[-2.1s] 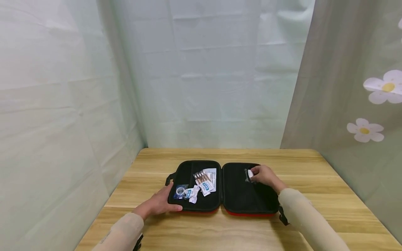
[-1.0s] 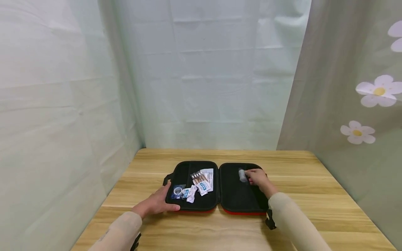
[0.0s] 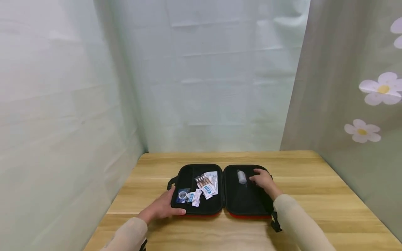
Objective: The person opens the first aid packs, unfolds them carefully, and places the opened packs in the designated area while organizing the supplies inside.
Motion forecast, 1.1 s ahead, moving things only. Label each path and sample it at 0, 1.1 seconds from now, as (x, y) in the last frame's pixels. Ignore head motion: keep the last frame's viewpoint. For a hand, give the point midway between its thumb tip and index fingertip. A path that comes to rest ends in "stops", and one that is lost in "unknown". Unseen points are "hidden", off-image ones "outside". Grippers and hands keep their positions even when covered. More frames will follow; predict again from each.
right hand: (246, 174) (228, 173)

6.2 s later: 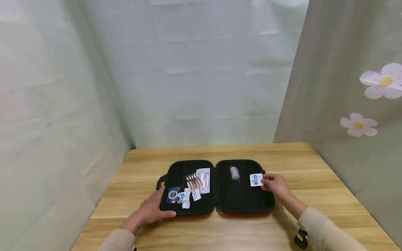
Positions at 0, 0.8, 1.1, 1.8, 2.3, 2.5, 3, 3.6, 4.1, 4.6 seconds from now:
flat blue-and-white wipe packet: (256, 180) (250, 184) (246, 185) (245, 186) (243, 187) stops
right hand: (255, 180) (250, 185) (246, 186) (245, 186) (243, 187) (242, 187) (244, 187) (246, 178) (228, 174) (197, 182)

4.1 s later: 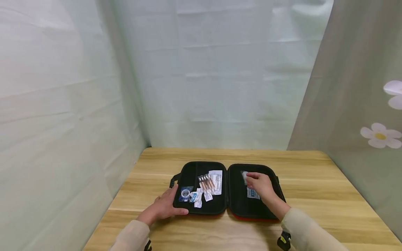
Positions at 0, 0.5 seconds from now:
right hand: (240, 177) (209, 182)

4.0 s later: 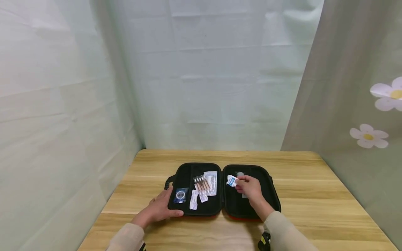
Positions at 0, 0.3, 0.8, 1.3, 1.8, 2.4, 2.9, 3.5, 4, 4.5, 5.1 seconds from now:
crumpled blue-and-white wipe packet: (232, 181) (243, 176) (257, 176) (258, 173) (259, 175) (252, 177) (251, 178) (251, 180) (245, 182) (246, 182) hidden
right hand: (230, 181) (241, 177) (256, 177) (257, 175) (260, 176) (250, 179) (249, 179) (250, 177) (246, 183) (250, 179) (229, 174)

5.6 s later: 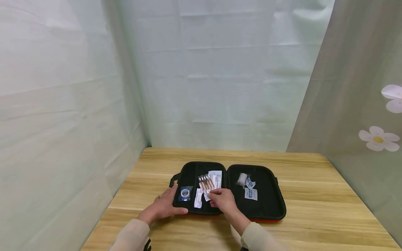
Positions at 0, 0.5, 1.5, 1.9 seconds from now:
long white bandage packet: (199, 198) (198, 198) (198, 192) (204, 188)
right hand: (201, 196) (196, 205) (194, 202) (204, 192)

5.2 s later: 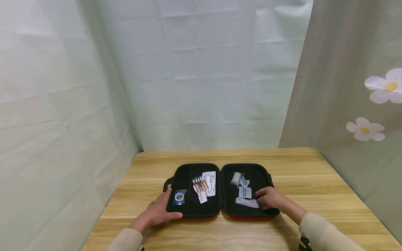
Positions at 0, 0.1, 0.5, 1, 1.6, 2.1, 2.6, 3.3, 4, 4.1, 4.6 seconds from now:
tape roll in clear wrapper: (179, 197) (179, 197) (179, 197) (179, 197) (179, 197) (179, 197) (180, 197) (182, 197) (184, 198) (184, 198) (188, 198)
right hand: (251, 200) (251, 199) (252, 197) (252, 197) (259, 187) (260, 198) (263, 200) stops

